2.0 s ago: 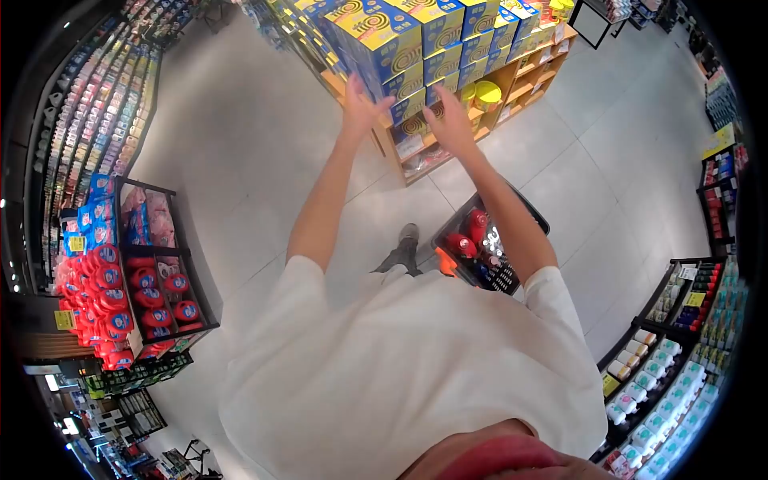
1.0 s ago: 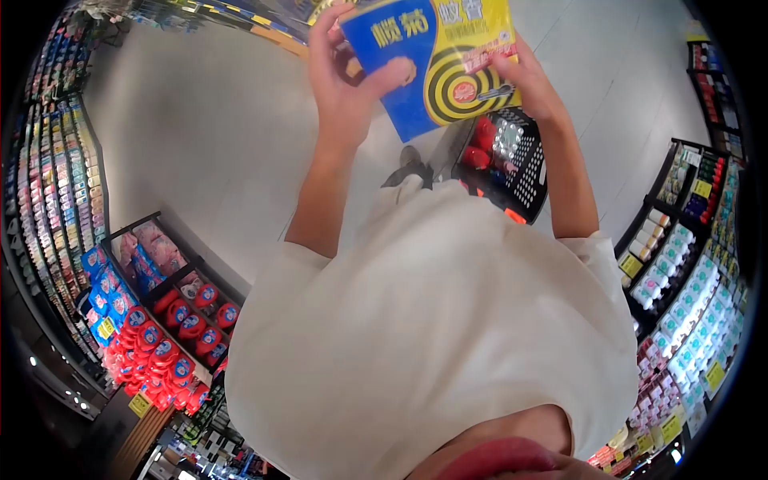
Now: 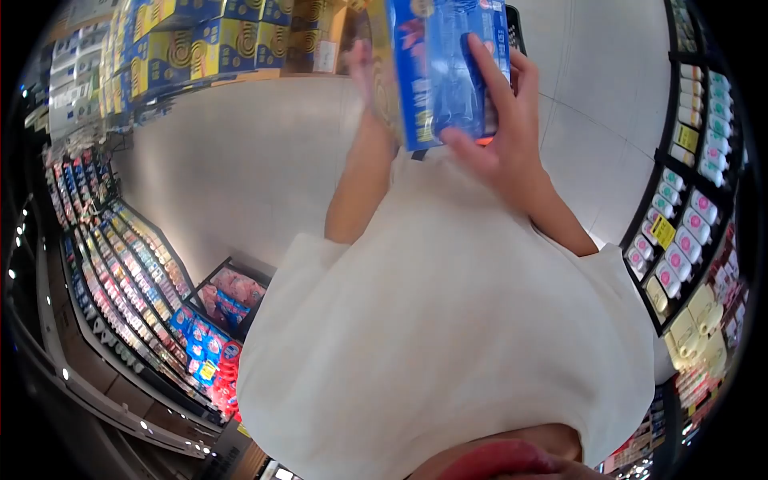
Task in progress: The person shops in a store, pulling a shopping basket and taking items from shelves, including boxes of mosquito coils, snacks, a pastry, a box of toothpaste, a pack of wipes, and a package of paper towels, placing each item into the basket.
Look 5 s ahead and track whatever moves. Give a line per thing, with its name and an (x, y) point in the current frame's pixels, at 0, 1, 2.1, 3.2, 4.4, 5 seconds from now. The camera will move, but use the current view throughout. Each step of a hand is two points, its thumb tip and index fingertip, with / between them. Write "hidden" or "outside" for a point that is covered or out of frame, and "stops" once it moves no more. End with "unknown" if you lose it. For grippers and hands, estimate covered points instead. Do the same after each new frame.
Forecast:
black shopping basket with orange handle: (514, 26) (514, 26) (484, 23) outside outside outside
blue and yellow mosquito coil box: (438, 70) (483, 23) outside stops
left hand: (361, 44)/(418, 25) (477, 30)/(466, 18) (470, 124)/(467, 116) outside unknown
right hand: (451, 124)/(470, 43) (493, 35)/(493, 39) (496, 143)/(496, 147) outside unknown

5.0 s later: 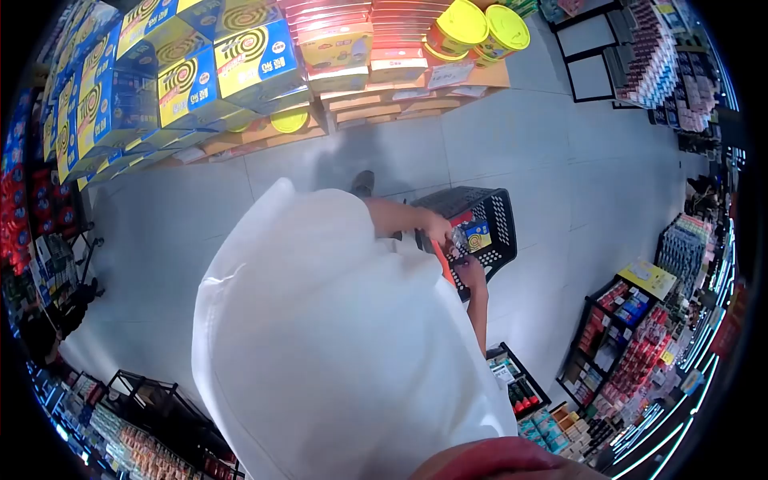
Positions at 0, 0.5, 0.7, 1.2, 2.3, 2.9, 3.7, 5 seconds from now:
black shopping basket with orange handle: (470, 234) (470, 236) (471, 236) (471, 238) (471, 238) (471, 238) (471, 238) (501, 281)
flat yellow and orange mosquito coil box: (397, 60) (397, 60) (387, 39) (417, 93) (505, 224) (457, 243) (466, 233) (435, 245)
left hand: (438, 243)/(440, 239) (333, 118)/(337, 117) (337, 155)/(333, 151) (410, 126)/(373, 78) (548, 255)/(546, 246) (435, 212)/(433, 211) (490, 229)/(486, 225) (452, 290)/(455, 282)
right hand: (454, 267)/(463, 257) (354, 67)/(342, 34) (354, 61)/(344, 35) (466, 107)/(474, 73) (544, 278)/(537, 268) (475, 253)/(469, 253) (480, 247)/(475, 247) (453, 301)/(453, 303)

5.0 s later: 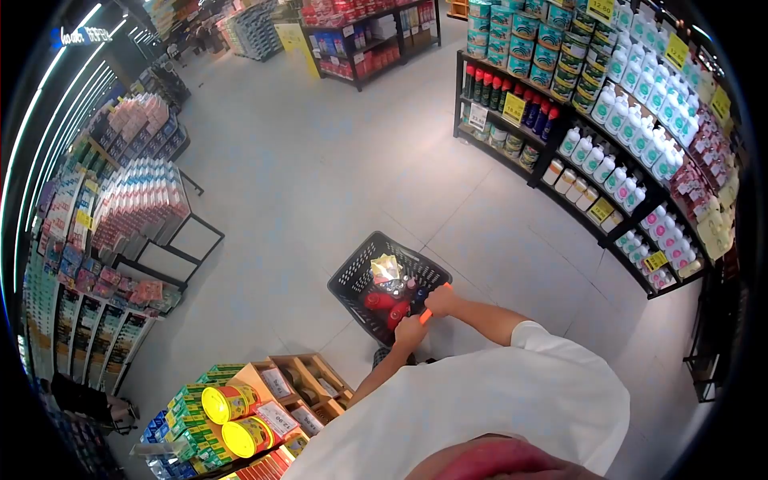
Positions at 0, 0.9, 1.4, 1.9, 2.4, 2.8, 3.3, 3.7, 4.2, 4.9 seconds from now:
black shopping basket with orange handle: (388, 286) (333, 208) (338, 160) (341, 126) (358, 98) (368, 80) (380, 62) (389, 51) (401, 37) (423, 26)
left hand: (425, 323)/(419, 321) (347, 253)/(345, 250) (336, 198)/(336, 198) (334, 155)/(334, 156) (345, 123)/(343, 125) (355, 101)/(353, 103) (367, 78)/(366, 80) (377, 62)/(377, 63) (390, 46)/(390, 47) (409, 35)/(408, 37)
right hand: (435, 313)/(437, 308) (360, 249)/(368, 246) (344, 194)/(352, 193) (343, 155)/(349, 155) (349, 121)/(354, 123) (359, 98)/(362, 101) (373, 78)/(376, 80) (383, 64)/(386, 66) (395, 50)/(399, 52) (413, 33)/(414, 34)

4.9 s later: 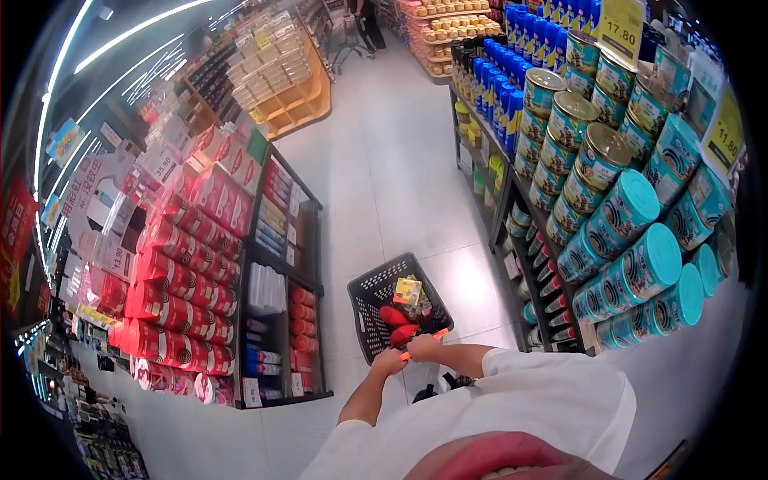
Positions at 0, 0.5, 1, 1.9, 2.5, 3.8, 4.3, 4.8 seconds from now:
black shopping basket with orange handle: (400, 307) (370, 252) (359, 212) (377, 161) (381, 128) (413, 78) (434, 67) (461, 59)
left hand: (405, 362)/(400, 360) (374, 295)/(368, 295) (355, 247)/(352, 245) (349, 189)/(349, 190) (369, 143)/(369, 145) (389, 86)/(389, 86) (414, 69)/(415, 71) (442, 61)/(442, 63)
right hand: (415, 355)/(418, 354) (381, 295)/(382, 289) (361, 248)/(363, 244) (355, 189)/(359, 191) (374, 149)/(380, 149) (393, 86)/(396, 88) (415, 73)/(419, 75) (443, 60)/(447, 62)

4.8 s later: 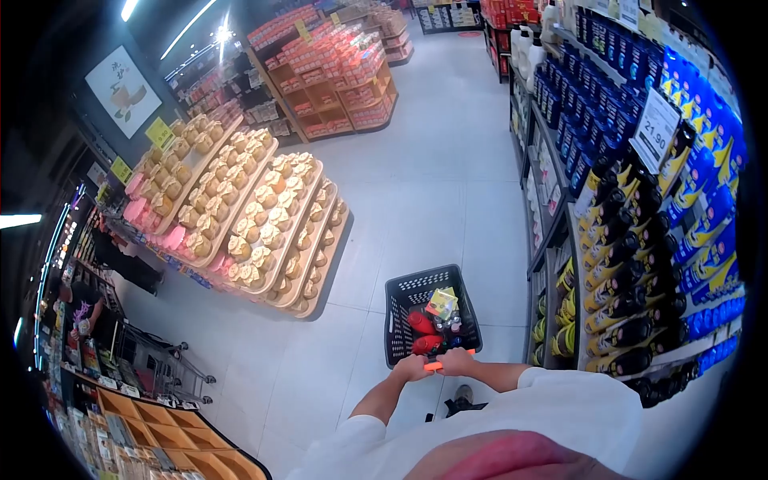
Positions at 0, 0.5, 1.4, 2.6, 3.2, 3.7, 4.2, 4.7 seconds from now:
black shopping basket with orange handle: (431, 316) (415, 251) (409, 155) (335, 27) (403, 116) (406, 112) (406, 99) (410, 85)
left hand: (432, 373)/(425, 368) (416, 297)/(411, 295) (405, 175)/(401, 167) (321, 30)/(320, 24) (396, 131)/(395, 133) (397, 123)/(396, 126) (396, 101)/(396, 102) (400, 82)/(399, 84)
right hand: (438, 371)/(444, 364) (422, 297)/(428, 293) (408, 173)/(413, 173) (351, 19)/(346, 14) (406, 126)/(409, 127) (407, 114)/(408, 116) (406, 100)/(409, 100) (408, 82)/(411, 82)

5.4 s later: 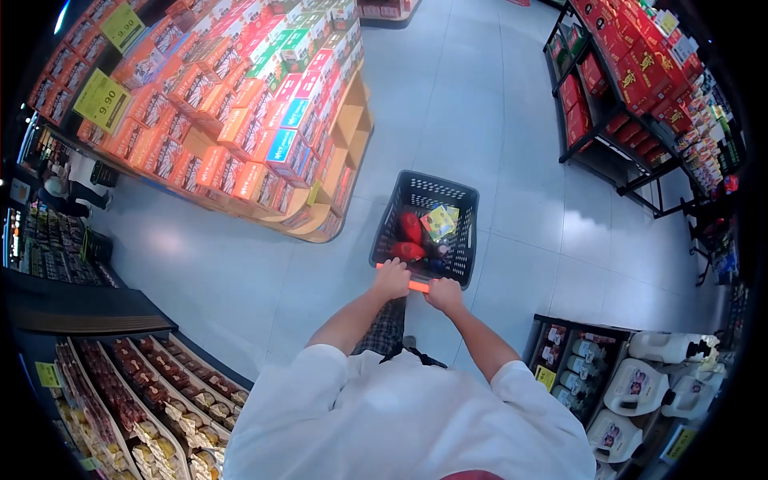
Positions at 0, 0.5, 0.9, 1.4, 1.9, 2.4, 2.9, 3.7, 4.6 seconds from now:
black shopping basket with orange handle: (427, 230) (439, 178) (446, 146) (452, 120) (452, 120) (452, 120) (452, 120) (452, 120) (461, 81)
green and white snack box: (296, 48) (296, 48) (296, 48) (296, 48) (297, 50) (305, 35) (405, 35) (454, 133) (466, 99)
left hand: (404, 287)/(402, 280) (425, 208)/(422, 205) (437, 157)/(435, 154) (324, 44)/(301, 39) (300, 50)/(282, 48) (280, 23)/(279, 26) (401, 35)/(395, 20) (447, 141)/(442, 138) (452, 113)/(449, 116)
right hand: (428, 294)/(434, 293) (445, 219)/(452, 219) (456, 169)/(462, 167) (394, 79)/(397, 78) (305, 44)/(293, 37) (308, 8)/(309, 17) (419, 40)/(423, 28) (451, 141)/(456, 154) (468, 127)/(466, 132)

